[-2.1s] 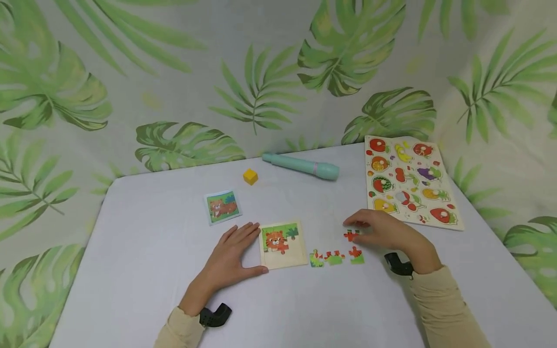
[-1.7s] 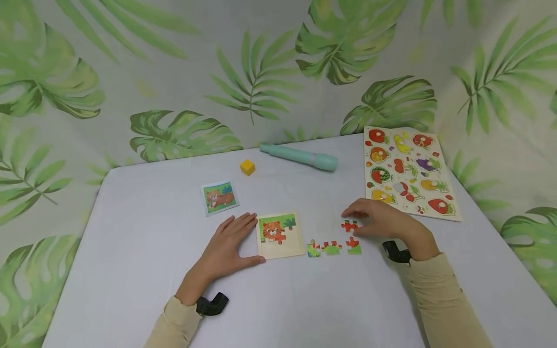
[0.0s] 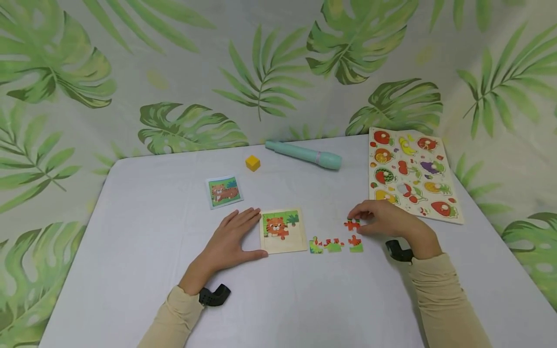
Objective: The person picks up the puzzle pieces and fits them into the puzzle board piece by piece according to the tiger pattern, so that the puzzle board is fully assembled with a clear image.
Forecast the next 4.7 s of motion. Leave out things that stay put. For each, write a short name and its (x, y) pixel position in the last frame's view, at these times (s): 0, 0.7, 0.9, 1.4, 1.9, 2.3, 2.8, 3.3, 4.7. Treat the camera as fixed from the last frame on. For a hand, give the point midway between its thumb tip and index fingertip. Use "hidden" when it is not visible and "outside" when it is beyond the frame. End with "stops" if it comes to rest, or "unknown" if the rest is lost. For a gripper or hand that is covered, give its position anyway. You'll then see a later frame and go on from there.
red tiger body puzzle piece: (352, 224) (353, 224) (353, 225) (352, 223) (351, 224) (348, 224) (344, 225) (344, 224) (329, 217)
right hand: (355, 225) (356, 225) (356, 225) (357, 225) (355, 225) (353, 226) (349, 225) (349, 225) (334, 218)

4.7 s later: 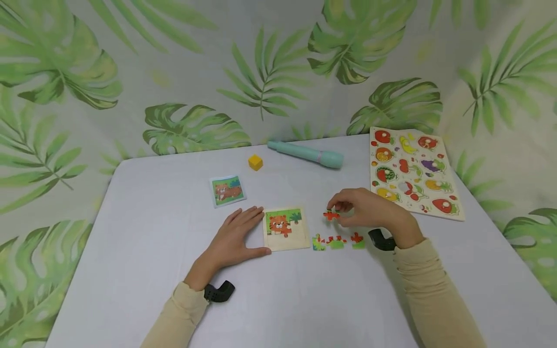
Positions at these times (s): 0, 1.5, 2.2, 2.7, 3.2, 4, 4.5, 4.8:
red tiger body puzzle piece: (332, 215) (299, 223) (296, 225) stops
right hand: (337, 215) (303, 223) (299, 225) (299, 226) (299, 226) (306, 229) (313, 236) (317, 239)

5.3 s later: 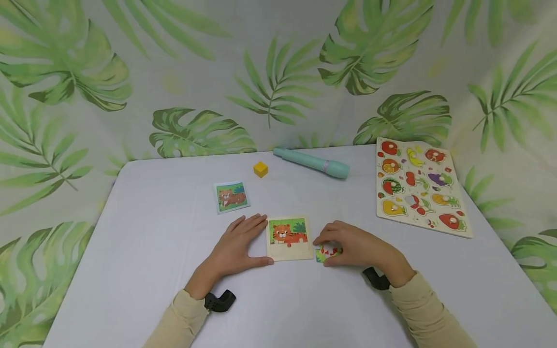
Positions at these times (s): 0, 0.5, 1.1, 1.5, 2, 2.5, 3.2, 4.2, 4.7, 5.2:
green leafy corner puzzle piece: (320, 255) (321, 255) (321, 255) (322, 255) (321, 253) (318, 250) (306, 246) (286, 247) (278, 250) (275, 250)
right hand: (322, 255) (323, 256) (323, 257) (324, 257) (324, 254) (323, 251) (311, 246) (290, 246) (284, 249) (281, 251)

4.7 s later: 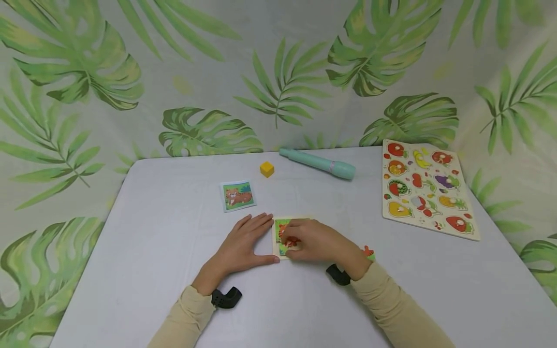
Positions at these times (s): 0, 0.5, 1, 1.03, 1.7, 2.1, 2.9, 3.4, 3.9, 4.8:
right hand: (290, 248) (287, 250) (286, 249) (287, 249) (297, 251) (302, 249) (319, 250) (329, 249) (336, 248) (347, 251)

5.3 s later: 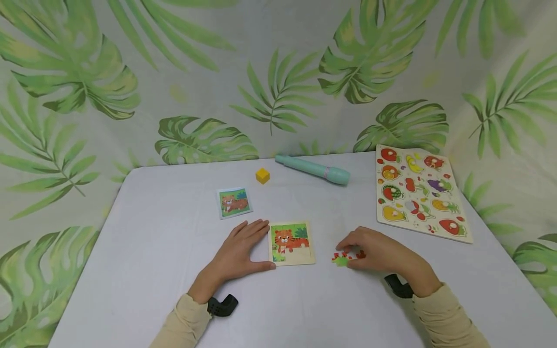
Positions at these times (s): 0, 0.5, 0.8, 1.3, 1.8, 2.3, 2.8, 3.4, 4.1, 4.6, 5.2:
green puzzle piece with tiger paws: (340, 259) (340, 259) (340, 259) (336, 255) (328, 250) (319, 247) (305, 248) (294, 252) stops
right hand: (345, 257) (345, 259) (344, 258) (342, 254) (333, 249) (324, 245) (312, 246) (300, 252) (297, 254) (296, 254) (300, 249)

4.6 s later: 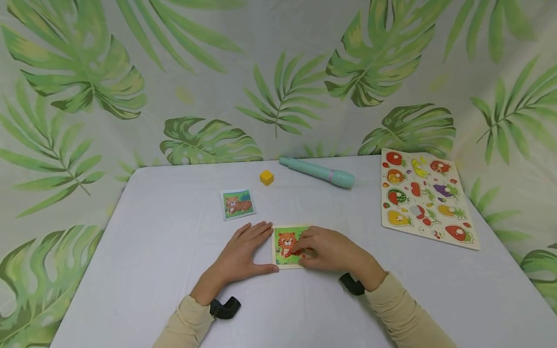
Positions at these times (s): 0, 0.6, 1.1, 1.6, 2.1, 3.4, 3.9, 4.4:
right hand: (300, 257) (304, 252) (317, 252) (330, 252) (344, 253) (368, 263) (369, 263) (363, 259)

